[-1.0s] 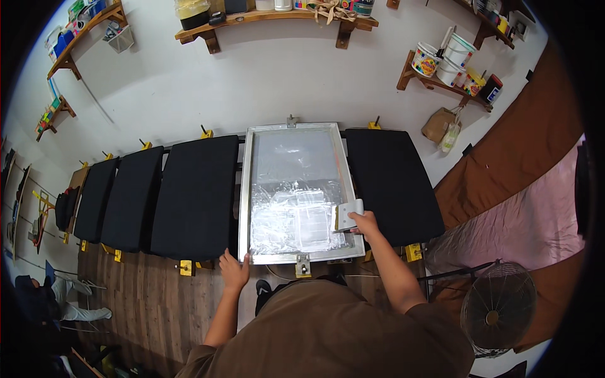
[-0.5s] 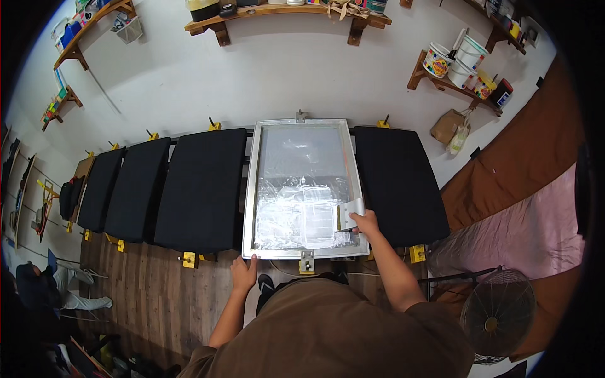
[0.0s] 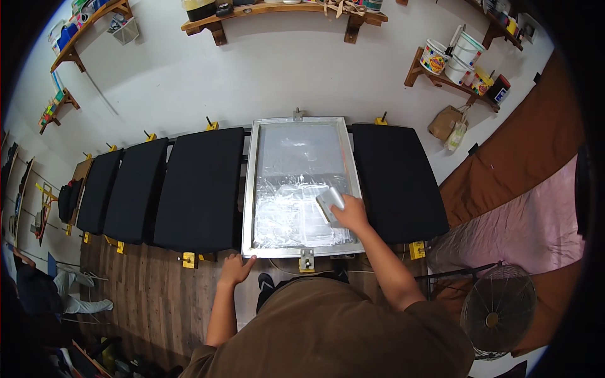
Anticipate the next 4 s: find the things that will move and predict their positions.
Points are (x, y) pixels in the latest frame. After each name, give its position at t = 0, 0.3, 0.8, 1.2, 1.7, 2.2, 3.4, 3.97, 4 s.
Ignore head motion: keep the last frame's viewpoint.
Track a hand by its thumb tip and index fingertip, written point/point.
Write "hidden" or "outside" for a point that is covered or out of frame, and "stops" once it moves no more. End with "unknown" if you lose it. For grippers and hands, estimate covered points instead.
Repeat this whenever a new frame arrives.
metal-handled squeegee: (331, 206) (323, 209) stops
left hand: (254, 256)/(240, 259) (259, 258)/(239, 260) (136, 358)/(250, 260) (154, 359)/outside (195, 341)/outside (228, 348)/outside (311, 212)/(310, 207) stops
right hand: (332, 206)/(339, 202) (323, 208)/(331, 204) (323, 212)/(329, 206) (320, 213)/(327, 207) stops

